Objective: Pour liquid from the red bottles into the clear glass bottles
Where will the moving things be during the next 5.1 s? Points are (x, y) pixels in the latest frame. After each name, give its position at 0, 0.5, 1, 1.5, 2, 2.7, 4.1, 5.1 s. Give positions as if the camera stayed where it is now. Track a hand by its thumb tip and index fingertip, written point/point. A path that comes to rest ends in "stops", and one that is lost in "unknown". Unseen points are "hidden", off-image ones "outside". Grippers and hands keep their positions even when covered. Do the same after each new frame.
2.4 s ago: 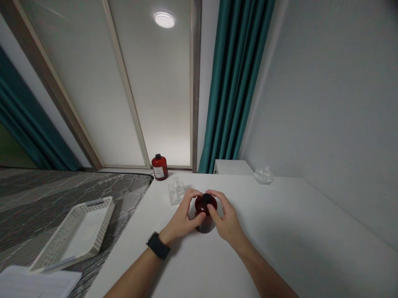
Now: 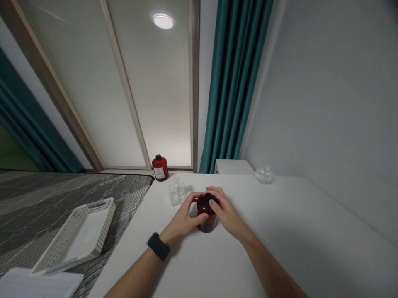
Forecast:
red bottle with white label: (207, 213) (208, 213) (213, 210) (214, 212) (214, 212) (213, 213) (184, 175) (174, 169)
left hand: (207, 214)/(205, 196) (208, 215)/(205, 198) (200, 202)/(205, 201) (200, 204)/(204, 208) (196, 202)/(200, 206) (173, 192)/(166, 183) (170, 206)/(173, 196) (170, 208)/(172, 197)
right hand: (210, 199)/(203, 195) (210, 202)/(204, 195) (222, 195)/(218, 192) (216, 206)/(216, 196) (213, 211)/(214, 194) (211, 209)/(211, 193) (182, 170)/(184, 162) (172, 165)/(173, 158)

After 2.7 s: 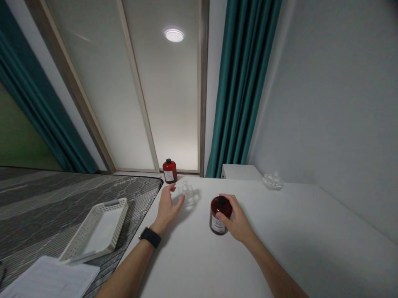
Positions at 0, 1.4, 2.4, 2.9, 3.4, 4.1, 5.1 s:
red bottle with white label: (220, 215) (192, 178) (183, 172) stops
clear square glass bottle: (185, 195) (182, 196) (182, 196) (183, 195) (183, 194) (195, 182) (193, 180)
left hand: (182, 194)/(176, 185) (179, 207)/(182, 198) (179, 209)/(181, 198) (178, 208)/(182, 198) (180, 198)/(182, 194) (185, 206)/(187, 199) (182, 205)/(186, 204)
right hand: (218, 211)/(219, 196) (191, 173)/(192, 166) (181, 168)/(182, 162) (193, 175)/(189, 169) (188, 207)/(186, 194) (196, 186)/(197, 179) (191, 207)/(186, 204)

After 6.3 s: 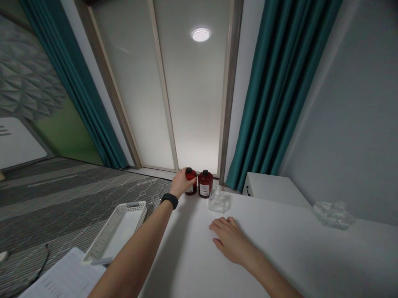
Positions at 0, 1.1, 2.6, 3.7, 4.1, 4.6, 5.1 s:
red bottle with white label: (190, 181) (233, 236) (252, 241) (250, 244) (248, 241) (249, 240) (250, 243)
small black bottle cap: (189, 170) (233, 212) (270, 248) (274, 249) (273, 246) (274, 244) (277, 250)
left hand: (195, 178)/(191, 172) (240, 236)/(230, 201) (242, 252)/(253, 227) (250, 259)/(254, 229) stops
right hand: (216, 238)/(209, 234) (249, 242)/(240, 238) (277, 248)/(267, 242) (273, 249)/(272, 242) (276, 251)/(274, 243) (274, 248)/(270, 236) (279, 259)/(276, 262)

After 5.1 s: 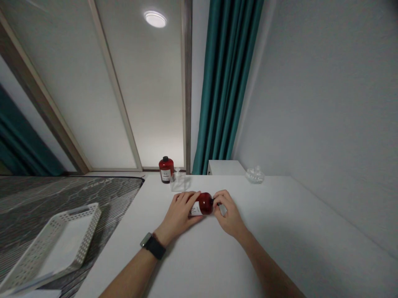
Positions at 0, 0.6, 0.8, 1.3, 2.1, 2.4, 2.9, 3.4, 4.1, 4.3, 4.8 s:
red bottle with white label: (200, 204) (200, 203) (199, 204) (194, 198) (192, 201) (192, 200) stops
left hand: (200, 216)/(201, 193) (201, 214)/(201, 192) (201, 215)/(201, 192) (197, 207)/(191, 187) (196, 207)/(190, 188) (196, 205)/(185, 183) (201, 222)/(209, 214) (212, 233)/(222, 219) (215, 239)/(224, 231) stops
right hand: (217, 207)/(214, 208) (219, 207)/(212, 203) (219, 207)/(212, 204) (218, 201)/(215, 197) (216, 209)/(210, 199) (214, 208)/(209, 198) (213, 206)/(208, 199) (238, 205)/(234, 197) (251, 177)/(263, 172) (252, 177)/(262, 172) (250, 184)/(257, 177)

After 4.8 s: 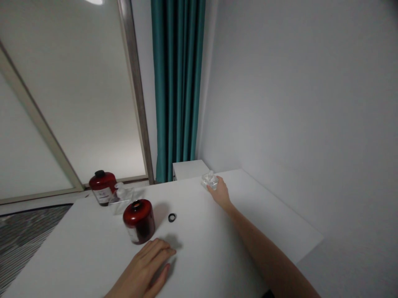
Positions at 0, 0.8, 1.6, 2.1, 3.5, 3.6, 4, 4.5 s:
clear square glass bottle: (210, 181) (182, 241) (158, 259) (155, 264) (152, 266) (154, 265) (154, 263) (152, 266)
clear bottle stopper: (211, 174) (181, 233) (150, 252) (149, 255) (145, 260) (146, 257) (147, 255) (150, 253)
left hand: (167, 265)/(178, 256) (162, 257)/(169, 238) (152, 253)/(161, 242) (157, 255)/(165, 235) (147, 282)/(151, 247) (147, 284)/(152, 248) (148, 281)/(149, 243) (147, 281)/(158, 232)
right hand: (209, 185)/(215, 177) (193, 253)/(188, 221) (176, 267)/(161, 235) (174, 268)/(164, 236) (164, 251)/(162, 229) (155, 264)/(153, 235) (168, 247)/(160, 221) (163, 254)/(157, 226)

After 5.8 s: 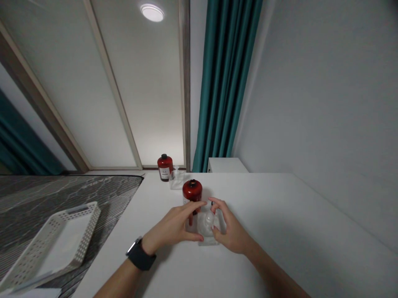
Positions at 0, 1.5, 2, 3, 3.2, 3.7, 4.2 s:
clear bottle stopper: (210, 218) (213, 215) (220, 209) (226, 203) (225, 204) (231, 201) (225, 203)
left hand: (203, 240)/(207, 204) (204, 244)/(208, 206) (205, 243)/(208, 206) (206, 242)/(210, 211) (205, 242)/(209, 212) (204, 242)/(209, 215) (204, 243)/(208, 215)
right hand: (215, 229)/(208, 200) (212, 218)/(207, 205) (218, 213)/(215, 200) (225, 205)/(225, 193) (225, 205)/(224, 193) (229, 202)/(230, 190) (224, 205)/(224, 192)

